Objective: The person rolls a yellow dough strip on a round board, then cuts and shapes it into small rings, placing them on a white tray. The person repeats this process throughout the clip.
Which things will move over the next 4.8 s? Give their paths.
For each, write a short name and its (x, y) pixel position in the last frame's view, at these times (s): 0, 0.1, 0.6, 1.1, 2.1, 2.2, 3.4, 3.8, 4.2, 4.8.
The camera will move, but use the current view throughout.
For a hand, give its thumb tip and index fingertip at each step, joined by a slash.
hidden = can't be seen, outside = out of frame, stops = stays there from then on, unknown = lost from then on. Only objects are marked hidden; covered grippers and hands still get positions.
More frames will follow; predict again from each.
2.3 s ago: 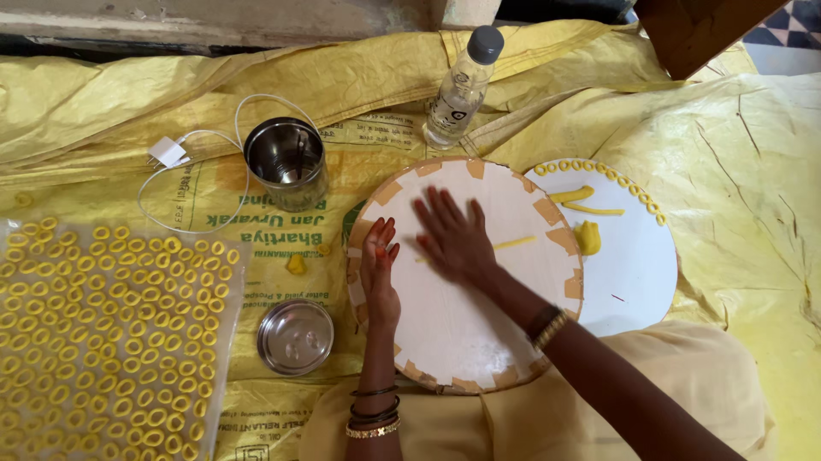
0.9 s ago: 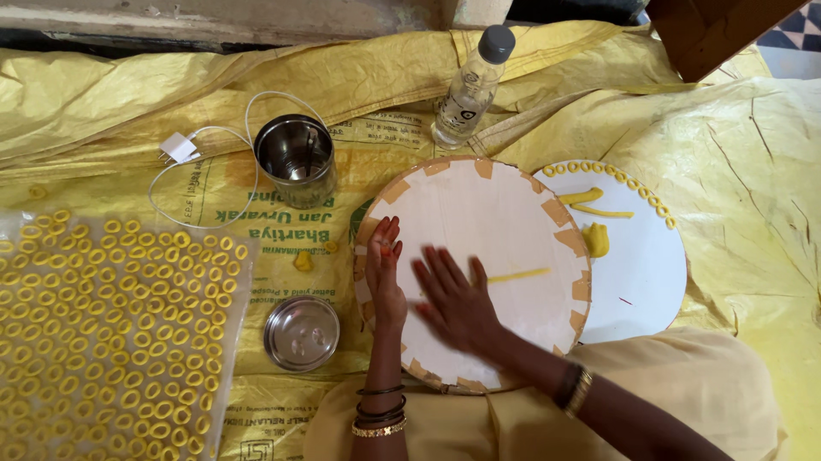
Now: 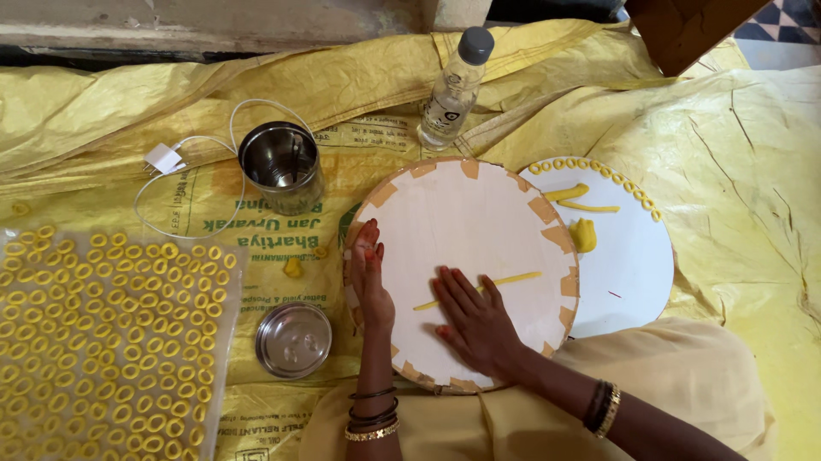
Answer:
long thin yellow dough strip: (477, 288) (478, 287) (458, 239) (480, 294) (482, 291) (475, 272) (472, 237) (481, 260) (487, 280) (480, 264)
right hand: (438, 325)/(438, 280) (436, 319)/(434, 275) (434, 194)/(437, 160) (483, 312)/(479, 269) (483, 304)/(479, 263) (468, 264)/(467, 226) (466, 194)/(468, 162) (484, 238)/(481, 202) (473, 281)/(472, 242) (446, 250)/(445, 213)

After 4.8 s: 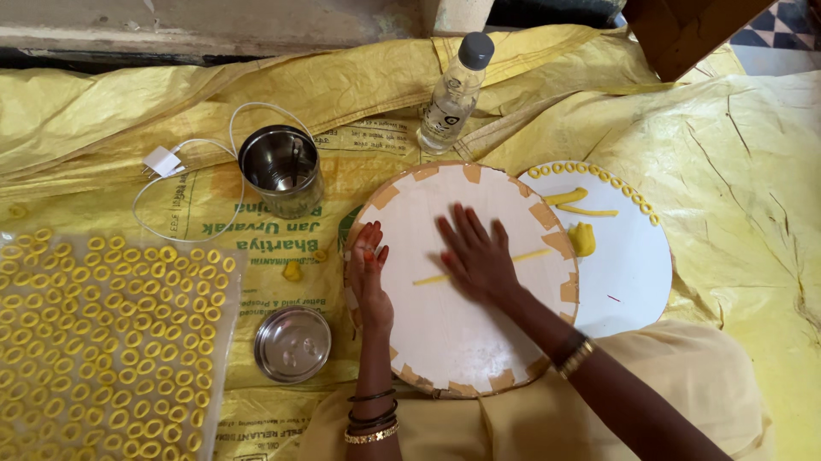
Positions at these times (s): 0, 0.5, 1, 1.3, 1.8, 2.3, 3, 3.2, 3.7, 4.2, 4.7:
long thin yellow dough strip: (480, 268) (481, 255) (486, 263) (487, 284) (467, 241) (480, 285) (470, 262) (480, 288) (460, 237) (480, 288) (464, 245)
right hand: (446, 254)/(444, 216) (438, 229)/(441, 193) (416, 280)/(414, 240) (425, 317)/(424, 272) (391, 222)/(392, 187) (409, 322)/(402, 279) (430, 260)/(427, 221) (454, 317)/(448, 273) (420, 195)/(421, 163) (483, 302)/(480, 259) (449, 204)/(449, 171)

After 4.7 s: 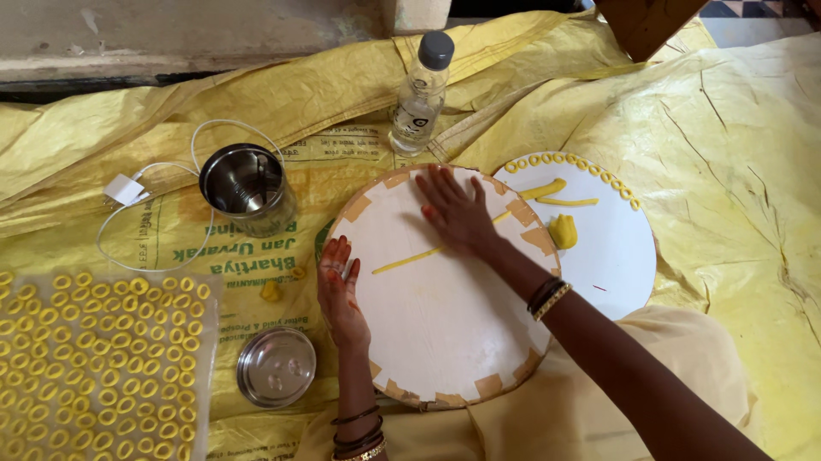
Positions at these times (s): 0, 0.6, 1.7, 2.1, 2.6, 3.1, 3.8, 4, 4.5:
long thin yellow dough strip: (445, 247) (472, 288) (464, 288) (447, 257) (450, 261) (442, 258) (450, 252) stops
left hand: (329, 272)/(331, 241) (332, 272)/(332, 241) (332, 272)/(334, 243) (330, 272)/(332, 242) (332, 270)/(332, 241) (357, 281)/(347, 258) (382, 303)/(360, 285) (364, 298)/(346, 276) (355, 306)/(340, 273)
right hand: (425, 208)/(423, 174) (501, 287)/(495, 245) (463, 283)/(459, 241) (420, 212)/(420, 178) (517, 212)/(510, 205) (494, 230)/(504, 229) (532, 235)/(530, 233) (494, 272)/(490, 261) (373, 270)/(363, 231)

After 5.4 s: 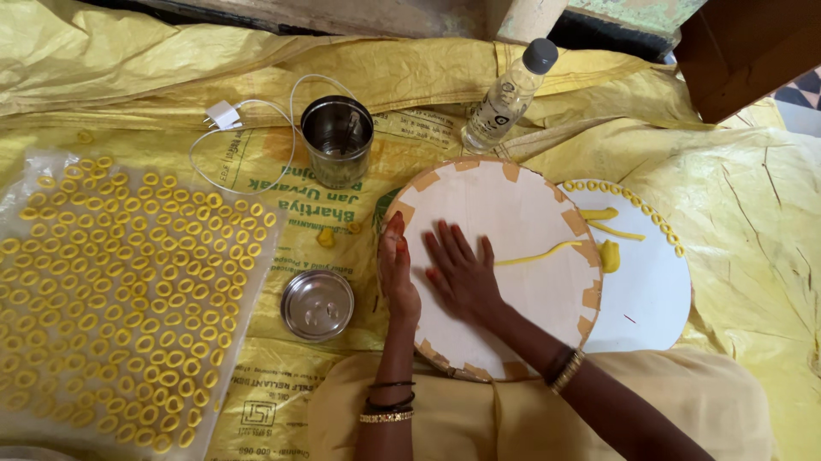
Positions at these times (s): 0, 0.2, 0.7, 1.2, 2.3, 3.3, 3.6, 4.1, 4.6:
long thin yellow dough strip: (511, 261) (496, 234) (506, 264) (490, 234) (494, 229) (494, 241) (512, 268) (510, 263) (502, 257)
left hand: (398, 242)/(396, 215) (395, 240)/(393, 213) (388, 241)/(386, 213) (386, 243)/(384, 215) (387, 244)/(383, 216) (385, 245)/(384, 217) (411, 242)/(402, 215) (458, 281)/(456, 269) (434, 266)/(433, 268)
right hand: (431, 271)/(430, 232) (417, 205)/(423, 171) (421, 292)/(417, 253) (415, 199)/(415, 168) (446, 192)/(450, 159) (477, 193)/(477, 162) (521, 252)/(516, 219) (551, 211)/(547, 189) (611, 223)/(593, 213)

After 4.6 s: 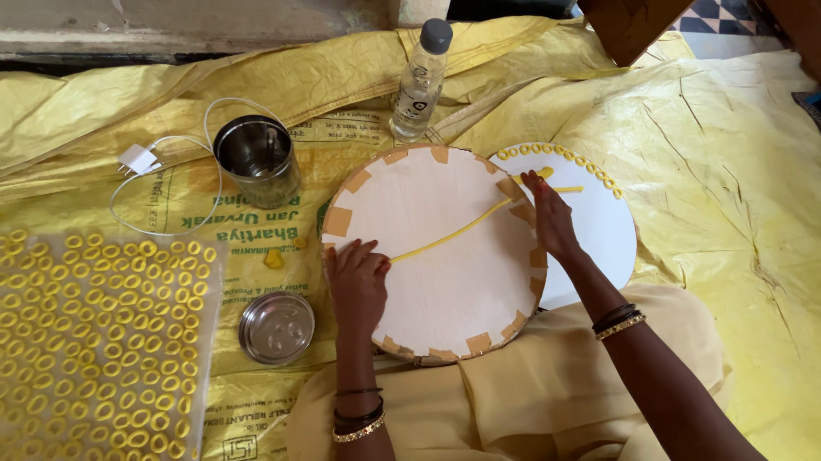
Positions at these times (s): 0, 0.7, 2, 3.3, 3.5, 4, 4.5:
long thin yellow dough strip: (444, 239) (431, 225) (450, 261) (442, 227) (443, 223) (443, 223) (428, 224)
left hand: (384, 263)/(384, 265) (356, 244)/(349, 231) (368, 243)/(350, 223) (364, 243)/(348, 224) (361, 242)/(346, 223) (359, 256)/(344, 236) (374, 251)/(349, 224)
right hand: (541, 184)/(527, 176) (433, 183)/(429, 154) (497, 247)/(493, 209) (467, 181)/(464, 153) (511, 143)/(505, 124) (549, 228)/(550, 213) (549, 224)/(550, 213)

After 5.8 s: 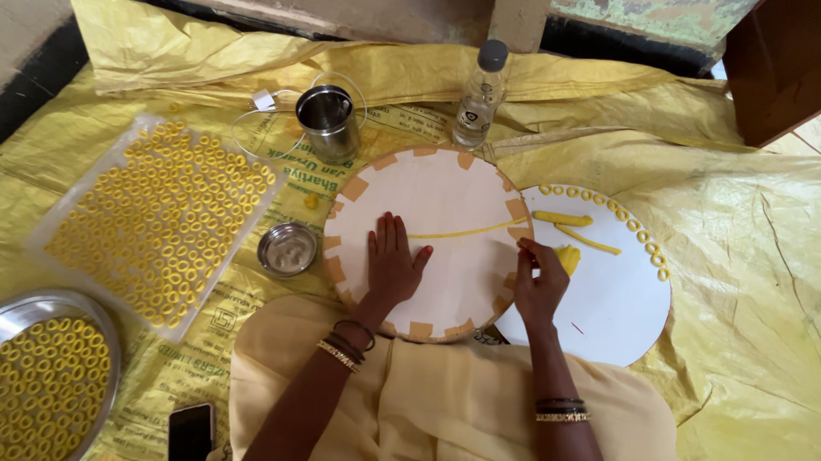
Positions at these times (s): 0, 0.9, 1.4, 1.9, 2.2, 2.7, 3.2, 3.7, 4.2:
long thin yellow dough strip: (452, 234) (449, 242) (440, 209) (436, 242) (436, 234) (430, 211) (428, 243) (424, 207) (426, 246)
left hand: (428, 248)/(396, 217) (428, 275)/(400, 236) (400, 201)/(367, 174) (410, 284)/(384, 242) (407, 256)/(379, 219) (398, 229)/(378, 191) (430, 273)/(408, 231) (428, 207)/(407, 172) (436, 284)/(414, 240)
right hand: (524, 252)/(524, 241) (504, 249)/(504, 239) (499, 250)/(498, 239) stops

